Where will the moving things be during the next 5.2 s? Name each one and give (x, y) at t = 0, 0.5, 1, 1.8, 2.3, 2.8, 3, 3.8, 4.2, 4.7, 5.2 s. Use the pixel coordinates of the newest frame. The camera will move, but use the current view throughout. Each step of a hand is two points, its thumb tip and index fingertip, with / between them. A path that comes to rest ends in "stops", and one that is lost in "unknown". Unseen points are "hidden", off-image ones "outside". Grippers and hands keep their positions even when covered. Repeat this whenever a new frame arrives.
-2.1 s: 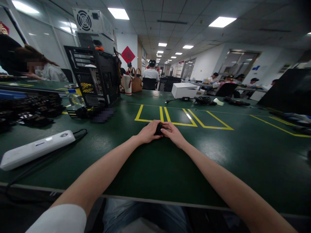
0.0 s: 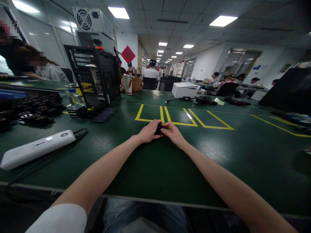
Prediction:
small black plastic device: (159, 129) (159, 129) (159, 128) (159, 128) (159, 128) (159, 129) (159, 128) (159, 128) (160, 130) (158, 156) (126, 191)
left hand: (162, 136)/(163, 123) (162, 136)/(163, 123) (162, 136)/(163, 123) (162, 136)/(163, 123) (162, 136)/(163, 122) (162, 136)/(163, 123) (162, 136)/(163, 123) (162, 136)/(162, 122) (161, 135)/(159, 124) (157, 167)/(161, 142) (124, 199)/(140, 182)
right hand: (163, 130)/(163, 127) (163, 130)/(162, 126) (162, 131)/(162, 126) (162, 131)/(161, 125) (162, 132)/(161, 125) (162, 131)/(162, 125) (163, 130)/(162, 126) (162, 133)/(162, 126) (164, 135)/(164, 128) (161, 164)/(161, 147) (126, 207)/(134, 175)

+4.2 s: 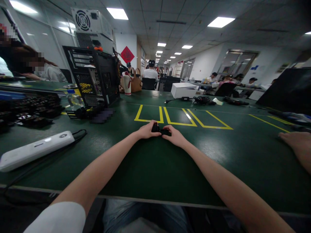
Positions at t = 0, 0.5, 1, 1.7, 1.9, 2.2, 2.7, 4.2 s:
small black plastic device: (159, 130) (158, 156) (127, 192) (117, 190) (95, 188) (79, 179) (56, 166) (157, 129)
left hand: (161, 135)/(158, 124) (157, 168)/(161, 143) (124, 200)/(140, 183) (117, 200)/(126, 181) (102, 191)/(107, 173) unknown
right hand: (164, 136)/(164, 128) (161, 164)/(161, 148) (126, 208)/(134, 176) (110, 206)/(119, 175) (132, 205)/(133, 181) (182, 182)/(179, 175) (182, 180)/(179, 175) (161, 128)/(161, 125)

